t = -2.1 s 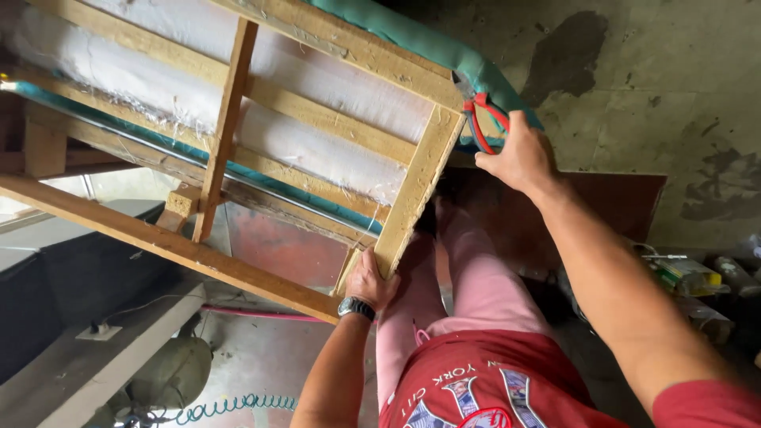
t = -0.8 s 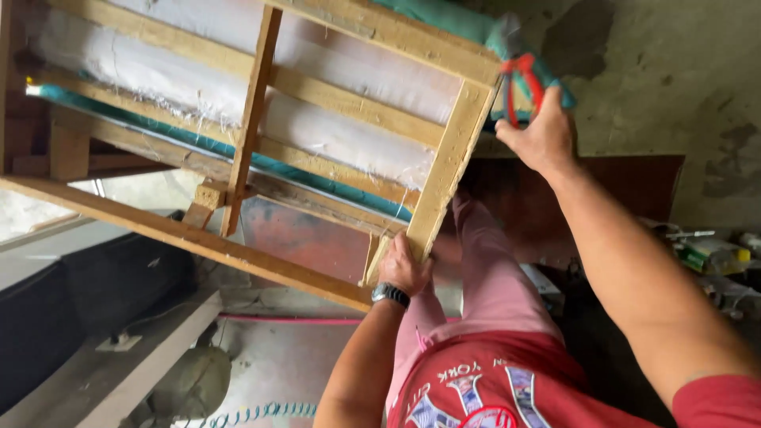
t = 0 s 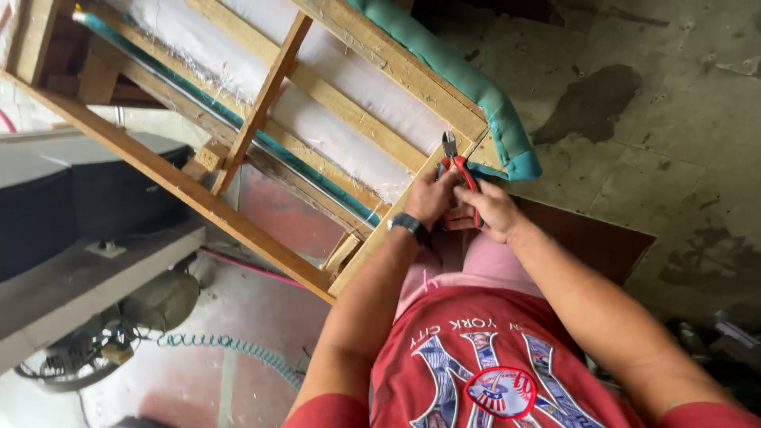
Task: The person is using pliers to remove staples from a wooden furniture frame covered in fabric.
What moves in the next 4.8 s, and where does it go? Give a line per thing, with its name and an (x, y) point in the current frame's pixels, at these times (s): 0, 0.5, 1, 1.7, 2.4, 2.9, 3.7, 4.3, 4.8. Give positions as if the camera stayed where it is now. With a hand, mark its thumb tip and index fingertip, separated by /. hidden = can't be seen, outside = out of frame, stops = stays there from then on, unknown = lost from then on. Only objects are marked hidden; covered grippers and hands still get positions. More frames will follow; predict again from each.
red and black cutting pliers: (457, 168) (444, 140) (444, 128) (442, 120) (442, 125) (444, 135) (444, 120) stops
left hand: (461, 171)/(456, 179) (464, 129)/(459, 145) (459, 121)/(449, 142) (471, 108)/(456, 133) (468, 121)/(453, 141) (472, 127)/(449, 147) (473, 107)/(447, 132) (474, 97)/(446, 131) (470, 97)/(447, 127)
right hand: (452, 188)/(461, 195) (458, 137)/(461, 158) (456, 130)/(460, 149) (446, 140)/(447, 147) (463, 151)/(442, 154) (444, 170)/(443, 172) (462, 151)/(447, 155) stops

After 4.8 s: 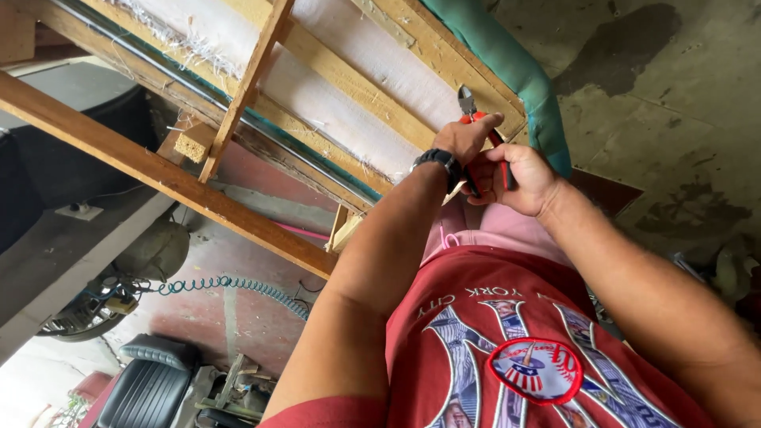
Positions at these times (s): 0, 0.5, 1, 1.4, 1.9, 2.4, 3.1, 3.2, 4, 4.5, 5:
red and black cutting pliers: (474, 122) (479, 125) (461, 144) (479, 130) (480, 126) (475, 140) (482, 129) (481, 129) (477, 140) (484, 135) (485, 132)
left hand: (517, 116)/(476, 126) (515, 126)/(482, 133) (496, 132)/(478, 152) (518, 129)/(488, 148) (524, 120)/(478, 132) (510, 139)/(491, 165) (519, 119)/(492, 143) (521, 117)/(489, 139) (512, 139)/(488, 155) (528, 132)/(499, 158) (533, 131)/(500, 154)
right hand: (489, 155)/(470, 160) (483, 161)/(472, 167) (485, 178)/(487, 181) (496, 161)/(477, 162) (497, 154)/(475, 158) (492, 175)/(499, 164) (504, 159)/(479, 158) (502, 158)/(479, 155) (491, 173)/(494, 177) (502, 165)/(487, 164) (506, 164)/(486, 163)

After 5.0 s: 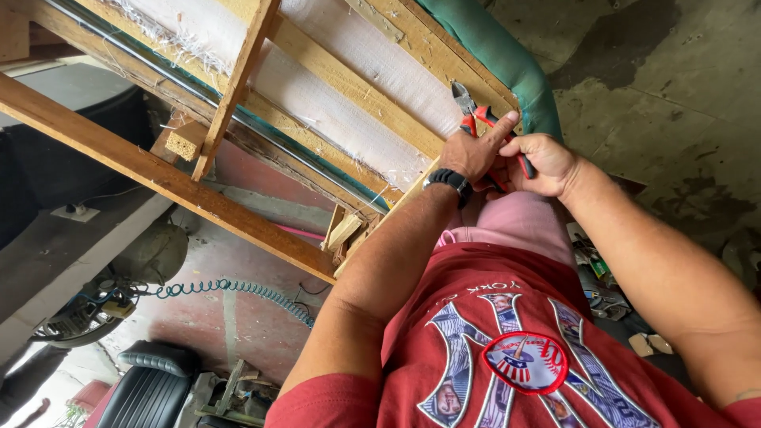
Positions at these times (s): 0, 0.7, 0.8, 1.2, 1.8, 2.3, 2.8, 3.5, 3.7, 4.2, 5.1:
red and black cutting pliers: (478, 122) (475, 131) (471, 121) (480, 129) (480, 122) (481, 117) (469, 131) (464, 117) (465, 121) (473, 117) (480, 131)
left hand: (525, 117)/(494, 145) (514, 122)/(493, 157) (513, 120)/(491, 148) (518, 126)/(494, 148) (530, 119)/(493, 140) (514, 119)/(508, 129) (515, 135)/(485, 147) (502, 125)/(455, 138) (506, 119)/(459, 134) (516, 122)/(478, 143) (508, 138)/(484, 147)
right hand: (500, 156)/(480, 155) (487, 153)/(502, 153) (487, 151)/(501, 157) (500, 163)/(485, 164) (486, 161)/(482, 165) (498, 154)/(511, 169) (471, 174)/(463, 181) (473, 160)/(453, 148) (480, 158)/(454, 151) (482, 146)/(472, 153) (500, 164)/(477, 172)

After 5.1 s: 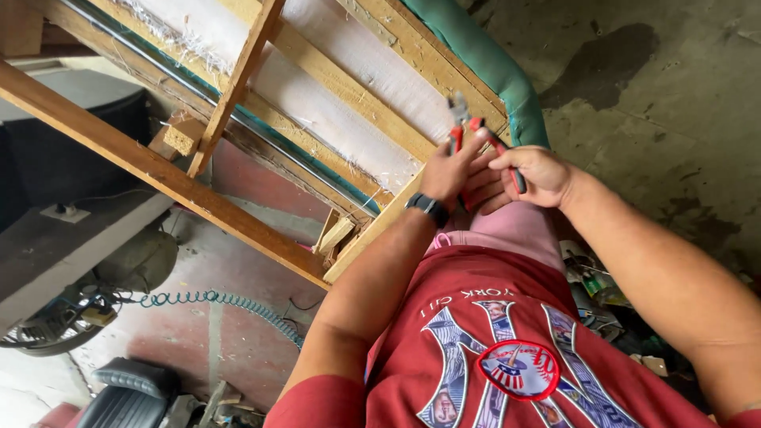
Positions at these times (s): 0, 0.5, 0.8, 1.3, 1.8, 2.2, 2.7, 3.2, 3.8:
red and black cutting pliers: (468, 131) (473, 117) (475, 111) (507, 93) (481, 106) stops
left hand: (494, 134)/(473, 147) (504, 101)/(482, 131) (500, 87)/(480, 123) (531, 68)/(512, 115) (504, 79)/(503, 117) (502, 71)/(508, 112) (500, 79)/(507, 118) (501, 80)/(506, 121) (499, 77)/(500, 119)
right hand: (488, 163)/(466, 171) (503, 140)/(483, 155) (502, 129)/(480, 145) (520, 131)/(508, 130) (513, 119)/(493, 137) (514, 111)/(496, 132) (515, 117)/(498, 141) (513, 117)/(493, 139) (511, 120)/(489, 137)

